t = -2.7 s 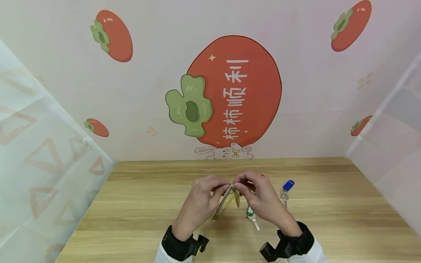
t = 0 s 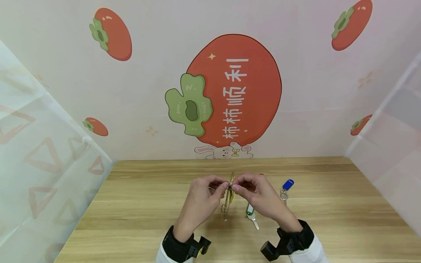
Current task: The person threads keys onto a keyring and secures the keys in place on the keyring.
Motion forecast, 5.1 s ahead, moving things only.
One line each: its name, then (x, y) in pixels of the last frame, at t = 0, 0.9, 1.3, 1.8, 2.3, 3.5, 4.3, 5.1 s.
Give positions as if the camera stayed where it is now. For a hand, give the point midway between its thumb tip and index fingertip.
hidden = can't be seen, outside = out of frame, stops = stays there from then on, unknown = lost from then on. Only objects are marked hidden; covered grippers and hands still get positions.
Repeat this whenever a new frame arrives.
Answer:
large metal keyring plate with yellow handle: (228, 199) (227, 201) (228, 203) (224, 207) (222, 202) (227, 199) (229, 203) (226, 204)

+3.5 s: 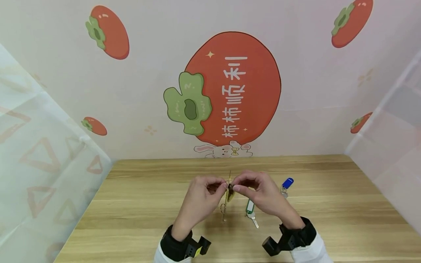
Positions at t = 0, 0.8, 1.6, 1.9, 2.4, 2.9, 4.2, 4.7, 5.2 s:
large metal keyring plate with yellow handle: (226, 198) (229, 202) (226, 203) (224, 204) (228, 200) (228, 198) (232, 200) (234, 202) (229, 203)
key with yellow tag: (230, 193) (236, 197) (233, 197) (232, 197) (233, 195) (233, 193) (237, 197) stops

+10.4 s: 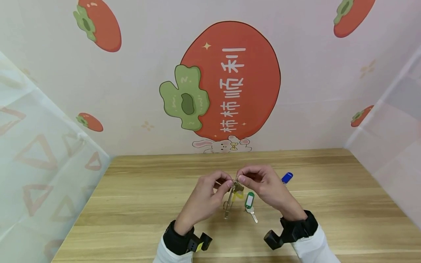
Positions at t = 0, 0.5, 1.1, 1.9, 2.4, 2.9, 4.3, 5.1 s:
large metal keyring plate with yellow handle: (231, 197) (232, 198) (230, 194) (231, 193) (237, 185) (239, 181) (231, 172) (229, 181)
key with yellow tag: (239, 191) (237, 190) (233, 186) (236, 185) (231, 183) (220, 190) (217, 195) (228, 213)
left hand: (231, 185) (229, 186) (227, 183) (225, 180) (217, 177) (212, 171) (210, 168) (219, 178)
right hand: (234, 180) (233, 181) (233, 180) (233, 178) (239, 178) (239, 178) (247, 168) (241, 168)

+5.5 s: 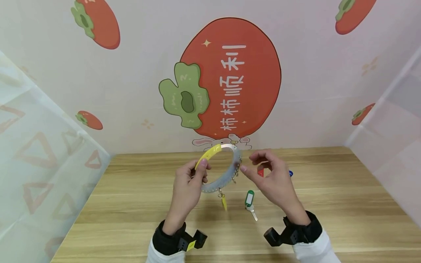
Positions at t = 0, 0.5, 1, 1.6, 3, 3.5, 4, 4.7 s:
large metal keyring plate with yellow handle: (218, 168) (212, 164) (213, 163) (228, 172) (232, 185) (232, 182) (233, 184) (228, 182)
key with yellow tag: (224, 202) (221, 197) (220, 194) (238, 204) (240, 214) (238, 208) (238, 209) (234, 208)
left hand: (205, 166) (199, 161) (201, 161) (216, 175) (233, 179) (229, 175) (231, 178) (226, 173)
right hand: (241, 167) (226, 178) (234, 169) (241, 165) (232, 176) (231, 175) (236, 177) (231, 178)

